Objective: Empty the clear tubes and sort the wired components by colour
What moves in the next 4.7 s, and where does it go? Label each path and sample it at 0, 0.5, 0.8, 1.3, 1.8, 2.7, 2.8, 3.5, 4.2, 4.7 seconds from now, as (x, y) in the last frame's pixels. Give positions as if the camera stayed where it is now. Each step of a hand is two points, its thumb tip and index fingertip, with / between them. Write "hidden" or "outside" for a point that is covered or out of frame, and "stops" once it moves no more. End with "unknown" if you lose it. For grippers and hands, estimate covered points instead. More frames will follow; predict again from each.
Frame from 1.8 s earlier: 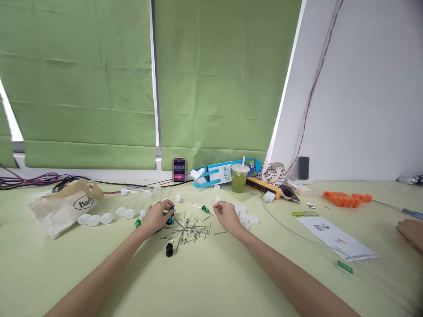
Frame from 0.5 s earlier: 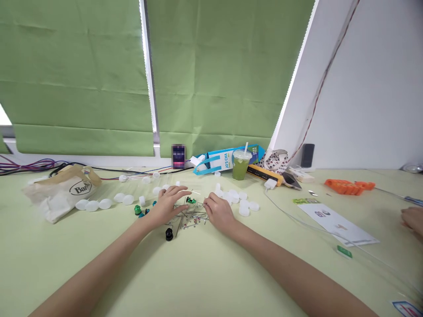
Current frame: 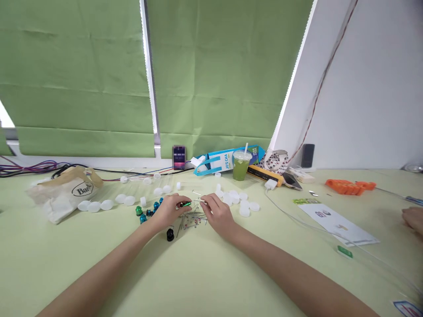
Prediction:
green metallic component: (186, 203) (191, 203) (191, 204) (191, 206) (191, 207) (192, 209) (192, 208) (192, 210) (190, 214) (190, 214)
left hand: (191, 207)/(192, 203) (193, 207)/(195, 206) (193, 207)/(194, 206) (194, 210)/(193, 208) (196, 212)/(193, 210) (194, 214)/(195, 210) (194, 214)/(195, 210) (193, 214)/(195, 211) (193, 208)/(191, 213) (194, 209)/(193, 215)
right hand: (205, 204)/(200, 200) (201, 208)/(197, 210) (201, 209)/(196, 211) (202, 211)/(195, 212) (202, 210)/(196, 213) (196, 213)/(199, 217) (197, 214)/(199, 217) (197, 214)/(199, 218) (199, 212)/(198, 215) (199, 214)/(196, 215)

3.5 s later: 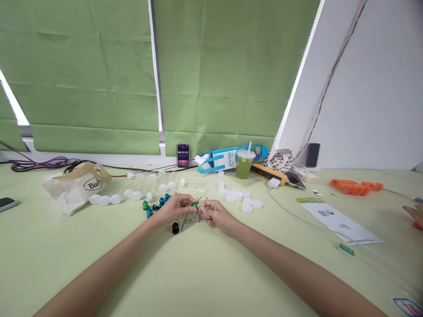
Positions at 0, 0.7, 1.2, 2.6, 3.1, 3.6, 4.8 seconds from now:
green metallic component: (196, 206) (194, 210) (194, 210) (191, 209) (193, 209) (193, 209) (185, 205)
left hand: (197, 210)/(199, 207) (197, 204)/(195, 209) (198, 204)/(197, 210) (196, 203)/(195, 208) (196, 203)/(197, 210) (196, 204)/(200, 208) (193, 202)/(192, 209)
right hand: (201, 209)/(203, 213) (203, 208)/(202, 211) (202, 210)/(200, 210) (203, 211)/(197, 213) (202, 212)/(200, 211) (202, 213)/(199, 211) (206, 206)/(205, 204)

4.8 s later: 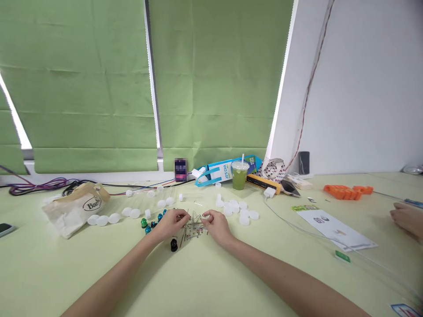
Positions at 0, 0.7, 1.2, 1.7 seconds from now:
green metallic component: (183, 219) (172, 211) (163, 231) (156, 238)
left hand: (191, 216)/(189, 224) (182, 207)/(179, 210) (167, 230)/(164, 231) (161, 240)/(161, 241)
right hand: (204, 220)/(203, 217) (208, 226)/(209, 228) (213, 237)/(211, 240) (218, 215)/(218, 219)

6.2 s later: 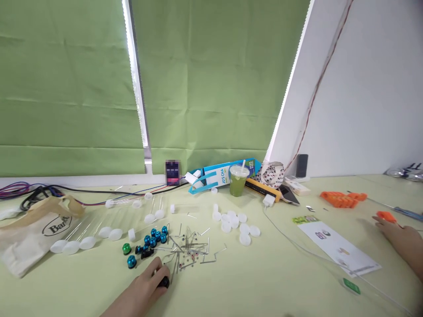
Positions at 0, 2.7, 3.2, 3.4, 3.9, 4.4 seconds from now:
black round component: (164, 282) (190, 273) (193, 275) (194, 273) (191, 272) (190, 272)
right hand: (287, 274)/(280, 256) (198, 283)/(197, 270) (195, 287)/(198, 271) (194, 287)/(196, 270) (193, 279)/(194, 268) (195, 275)/(193, 265)

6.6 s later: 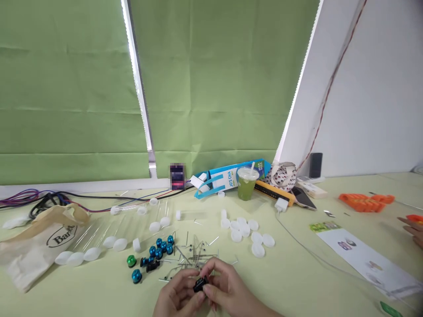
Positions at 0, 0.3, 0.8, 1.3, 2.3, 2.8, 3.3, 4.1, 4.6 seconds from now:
green metallic component: hidden hidden (201, 292) (204, 292) (203, 293) (199, 288) (197, 253) (198, 245) (197, 244)
black round component: (200, 284) (201, 284) (199, 282) (199, 284) (198, 287) (196, 277) (196, 245) (196, 240) (194, 237)
left hand: (204, 293)/(203, 278) (203, 291)/(201, 289) (202, 294)/(200, 289) (201, 294)/(198, 290) (202, 296)/(199, 293) (199, 288)/(197, 283) (198, 251)/(194, 249) (198, 243)/(197, 242) (197, 242)/(195, 240)
right hand: (207, 288)/(205, 280) (207, 293)/(204, 280) (207, 287)/(206, 277) (205, 300)/(205, 279) (206, 287)/(206, 278) (206, 282)/(203, 269) (201, 248)/(201, 239) (201, 238)/(201, 235) (201, 237)/(201, 231)

